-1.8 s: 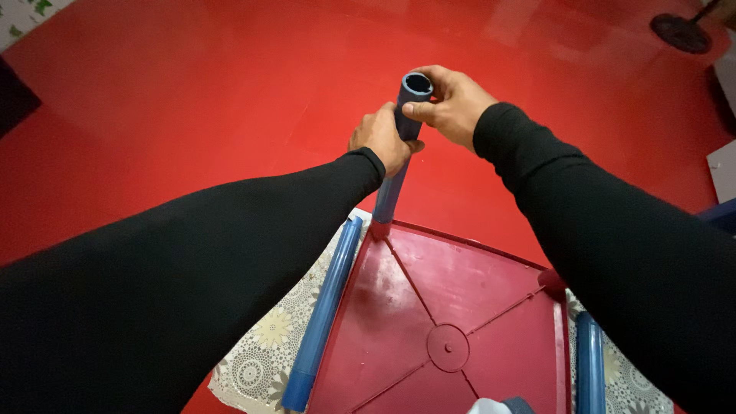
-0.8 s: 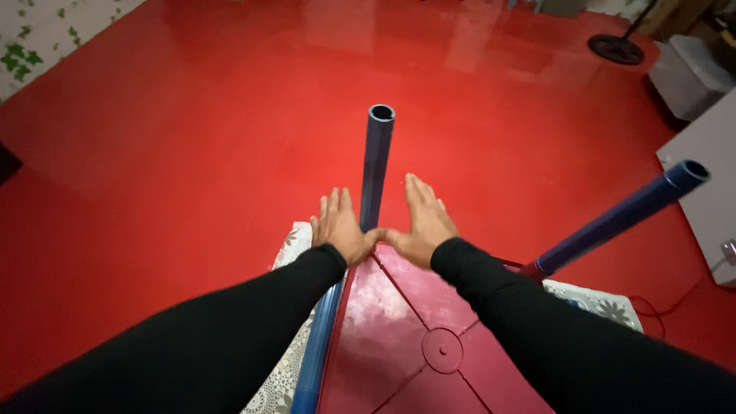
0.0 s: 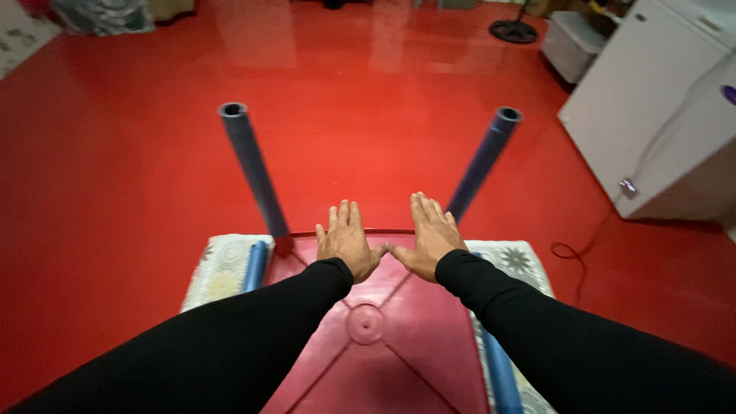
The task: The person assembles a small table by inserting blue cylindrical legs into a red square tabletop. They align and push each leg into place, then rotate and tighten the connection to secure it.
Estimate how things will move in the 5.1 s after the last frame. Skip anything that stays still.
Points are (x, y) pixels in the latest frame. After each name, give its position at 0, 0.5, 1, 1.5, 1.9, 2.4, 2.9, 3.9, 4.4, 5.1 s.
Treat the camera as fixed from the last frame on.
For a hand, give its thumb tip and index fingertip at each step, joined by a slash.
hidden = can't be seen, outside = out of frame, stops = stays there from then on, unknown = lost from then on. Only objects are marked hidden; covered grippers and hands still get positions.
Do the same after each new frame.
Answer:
blue cylindrical table leg: (501, 370) (501, 370) (501, 370) (501, 370) (500, 357) (492, 363) (495, 352) (616, 224) (643, 257) outside
left hand: (388, 248)/(351, 203) (488, 265)/(460, 215) (517, 277)/(492, 228) (509, 314)/(486, 269) (502, 339)/(476, 321) (484, 351)/(470, 344) (492, 339)/(469, 329) (601, 222)/(576, 191) (612, 263)/(598, 223) outside/(682, 372)
right hand: (389, 248)/(418, 195) (501, 267)/(537, 223) (531, 287)/(570, 250) (514, 323)/(544, 292) (501, 357)/(516, 356) (484, 383)/(496, 378) (485, 377)/(502, 360) (560, 268)/(582, 237) (581, 281)/(582, 249) (686, 398)/(685, 354)

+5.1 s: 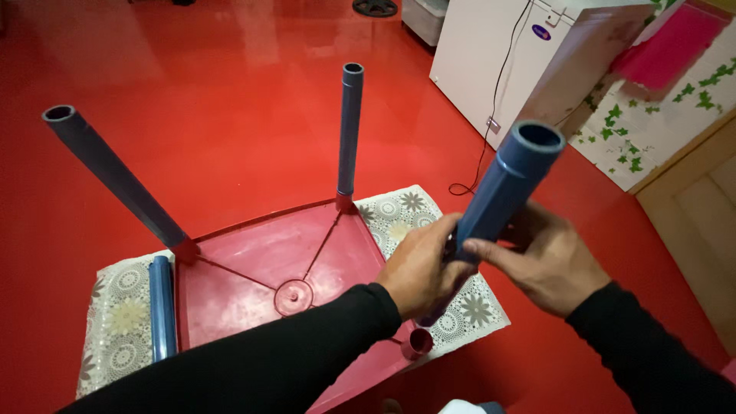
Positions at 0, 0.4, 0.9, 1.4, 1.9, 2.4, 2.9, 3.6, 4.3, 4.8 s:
blue cylindrical table leg: (469, 244) (472, 279) (467, 293) (465, 296) (467, 301) (461, 311) (457, 319) (465, 313) stops
left hand: (473, 266)/(472, 234) (475, 299)/(470, 260) (465, 322)/(458, 281) (464, 315)/(456, 277) (462, 324)/(453, 289) (459, 330)/(452, 298) (471, 335)/(447, 283) (470, 319)/(449, 283) (477, 324)/(453, 281) (481, 321)/(441, 300)
right hand: (471, 248)/(474, 221) (474, 284)/(479, 261) (463, 309)/(467, 286) (460, 308)/(464, 280) (461, 317)/(460, 281) (457, 329)/(457, 301) (474, 325)/(450, 280) (478, 319)/(454, 280) (481, 324)/(446, 282) (485, 314)/(443, 268)

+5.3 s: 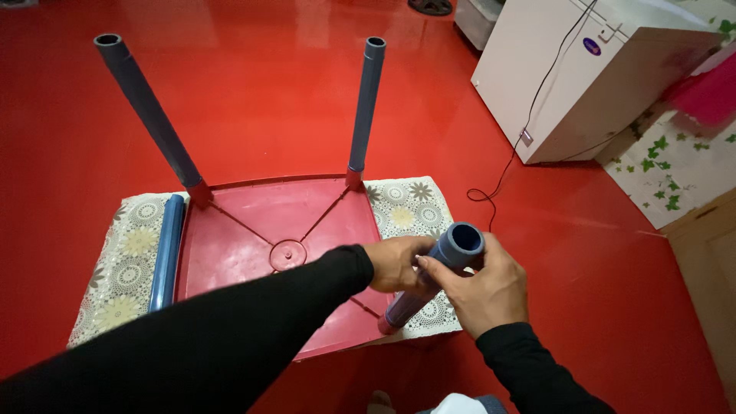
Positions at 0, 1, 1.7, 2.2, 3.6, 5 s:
left hand: (433, 293)/(445, 260) (469, 309)/(426, 264) (429, 293)/(441, 276) (437, 299)/(446, 272) (429, 299)/(438, 284) (428, 297)/(448, 268)
right hand: (424, 263)/(458, 250) (450, 298)/(426, 253) (427, 261)/(461, 253) (428, 267)/(457, 244) (427, 262)/(457, 253) (431, 278)/(450, 222)

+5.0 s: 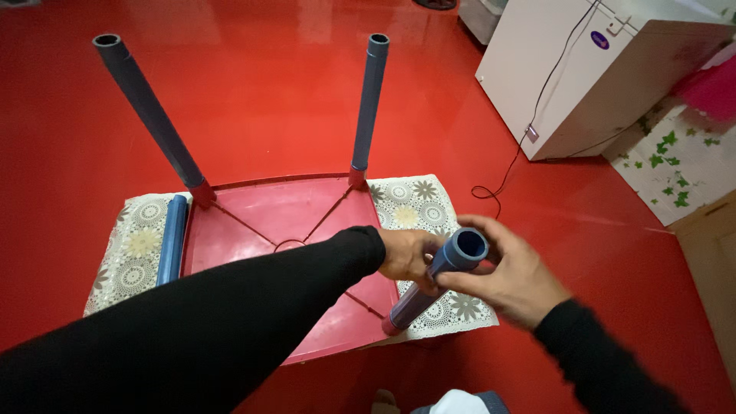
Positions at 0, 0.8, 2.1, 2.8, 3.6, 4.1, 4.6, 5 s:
blue cylindrical table leg: (430, 284) (429, 287) (429, 286) (432, 289) (432, 290) (430, 288) (432, 285) (443, 273)
left hand: (434, 298)/(454, 268) (432, 295)/(447, 272) (427, 292)/(442, 273) (442, 306)/(446, 268) (441, 306)/(455, 260) (432, 293)/(450, 275) (446, 302)/(447, 260) (461, 302)/(449, 245)
right hand: (438, 279)/(457, 222) (438, 260)/(462, 261) (432, 259)/(462, 259) (440, 274)/(457, 255) (436, 280)/(458, 225) (434, 257)/(466, 261) (444, 273)/(455, 242) (456, 278)/(443, 242)

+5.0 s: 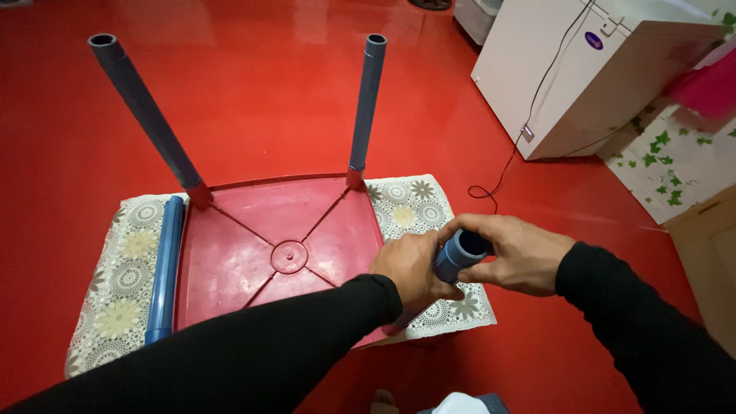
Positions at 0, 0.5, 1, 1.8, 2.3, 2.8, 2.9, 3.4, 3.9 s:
blue cylindrical table leg: (442, 273) (428, 287) (428, 288) (444, 275) (428, 286) (426, 289) (426, 289) (444, 279) (431, 288)
left hand: (459, 301)/(447, 245) (435, 295)/(454, 260) (433, 297)/(447, 273) (476, 309)/(443, 255) (431, 301)/(455, 266) (434, 301)/(444, 271) (442, 302)/(446, 272) (472, 314)/(445, 252) (433, 311)/(455, 260)
right hand: (455, 277)/(441, 242) (435, 255)/(475, 253) (437, 256)/(471, 262) (458, 285)/(442, 244) (435, 251)/(467, 246) (436, 261)/(472, 255) (432, 261)/(467, 249) (454, 289)/(442, 249) (438, 266)/(477, 220)

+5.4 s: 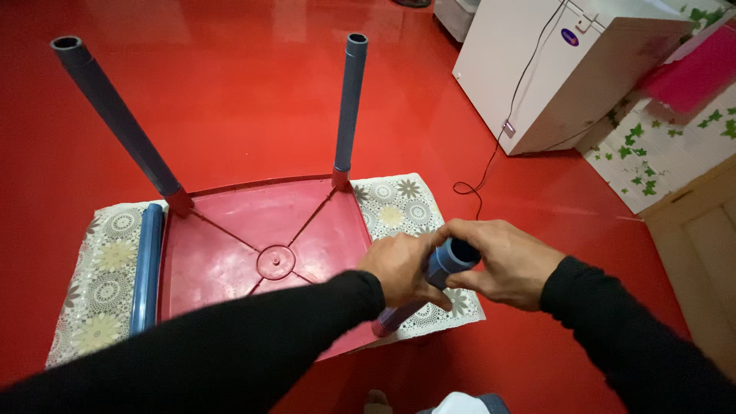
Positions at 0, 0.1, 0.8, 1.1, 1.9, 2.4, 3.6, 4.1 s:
blue cylindrical table leg: (430, 281) (436, 276) (418, 287) (416, 288) (435, 273) (420, 284) (421, 282) (429, 278)
left hand: (447, 313)/(446, 246) (459, 310)/(449, 246) (421, 309)/(446, 266) (425, 296)/(434, 274) (462, 299)/(432, 252) (443, 310)/(426, 239) (435, 303)/(433, 264) (453, 308)/(423, 260)
right hand: (442, 283)/(437, 244) (446, 286)/(429, 249) (420, 257)/(470, 251) (424, 256)/(462, 258) (448, 283)/(431, 245) (431, 274)/(448, 197) (431, 263)/(456, 236) (444, 286)/(428, 245)

